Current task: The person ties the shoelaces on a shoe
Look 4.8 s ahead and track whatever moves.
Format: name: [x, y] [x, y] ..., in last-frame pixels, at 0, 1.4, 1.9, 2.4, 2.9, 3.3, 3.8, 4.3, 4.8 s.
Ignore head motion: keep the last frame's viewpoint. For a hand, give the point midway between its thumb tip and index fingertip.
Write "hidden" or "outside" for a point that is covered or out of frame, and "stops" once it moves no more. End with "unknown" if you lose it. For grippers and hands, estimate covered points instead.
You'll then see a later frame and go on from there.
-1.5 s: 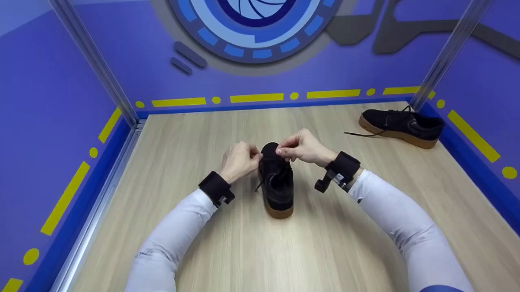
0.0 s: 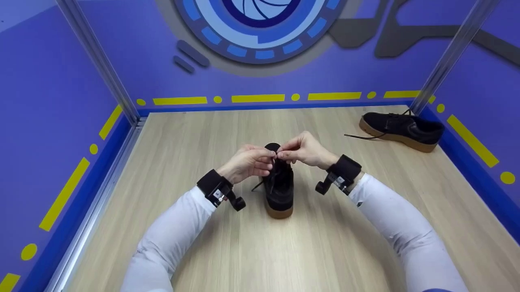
left hand: [278, 160] [288, 161] [285, 171] [282, 166] [287, 163] [288, 160] [291, 162] [286, 159] [285, 159]
right hand: [281, 158] [283, 154] [284, 155] [284, 156] [283, 159] [284, 158] [284, 156] [288, 168] [289, 170]

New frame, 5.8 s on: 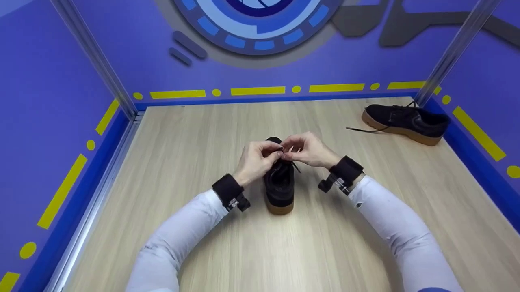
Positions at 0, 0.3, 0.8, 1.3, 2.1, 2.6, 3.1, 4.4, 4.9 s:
left hand: [286, 154] [286, 156] [284, 157] [285, 159] [286, 164] [286, 162] [272, 167] [271, 159] [269, 152]

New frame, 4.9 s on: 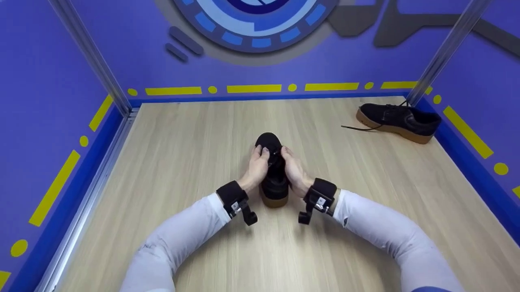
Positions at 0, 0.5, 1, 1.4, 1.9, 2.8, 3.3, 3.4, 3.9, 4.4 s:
black shoe with tan sole: [273, 170] [268, 163] [261, 155] [254, 147] [244, 138] [236, 129] stops
left hand: [266, 149] [260, 145] [253, 138] [247, 132] [239, 123] [233, 115] [231, 115] [230, 114] [244, 136] [265, 165]
right hand: [283, 149] [274, 144] [271, 135] [262, 129] [254, 121] [247, 113] [249, 111] [249, 112] [252, 135] [286, 150]

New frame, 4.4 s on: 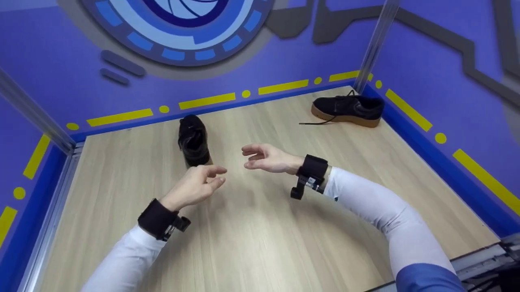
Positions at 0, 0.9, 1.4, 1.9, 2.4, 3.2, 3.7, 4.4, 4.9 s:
black shoe with tan sole: [348, 109] [348, 109] [346, 108] [345, 108] [343, 108] [344, 111] [330, 110] [291, 126] [273, 140]
left hand: [230, 178] [259, 195] [257, 192] [259, 181] [263, 179] [269, 179] [272, 175] [277, 170] [269, 156]
right hand: [248, 159] [327, 117] [356, 111] [359, 112] [359, 111] [359, 117] [341, 120] [305, 134] [287, 147]

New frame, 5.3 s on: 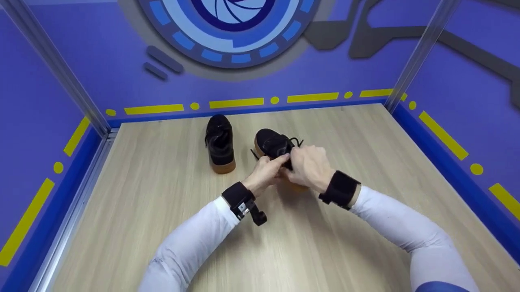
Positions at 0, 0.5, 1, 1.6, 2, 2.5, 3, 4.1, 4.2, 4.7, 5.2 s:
black shoe with tan sole: [281, 155] [277, 171] [278, 182] stops
left hand: [290, 162] [274, 176] [274, 187] [273, 176] [271, 167] [279, 151] [286, 146] [288, 147] [288, 146] [284, 143] [284, 142]
right hand: [294, 168] [284, 192] [288, 201] [292, 172] [293, 164] [294, 145] [293, 137] [285, 137] [286, 138] [294, 153] [289, 154]

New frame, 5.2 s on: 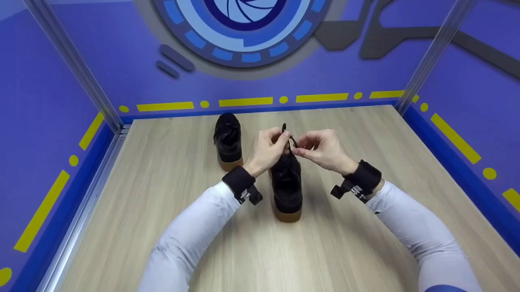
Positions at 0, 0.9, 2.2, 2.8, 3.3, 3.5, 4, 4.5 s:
left hand: [292, 141] [293, 144] [292, 146] [293, 140] [280, 129] [277, 127] [274, 128] [270, 129]
right hand: [297, 152] [289, 157] [303, 133] [304, 123] [305, 119] [308, 121] [311, 122] [323, 124]

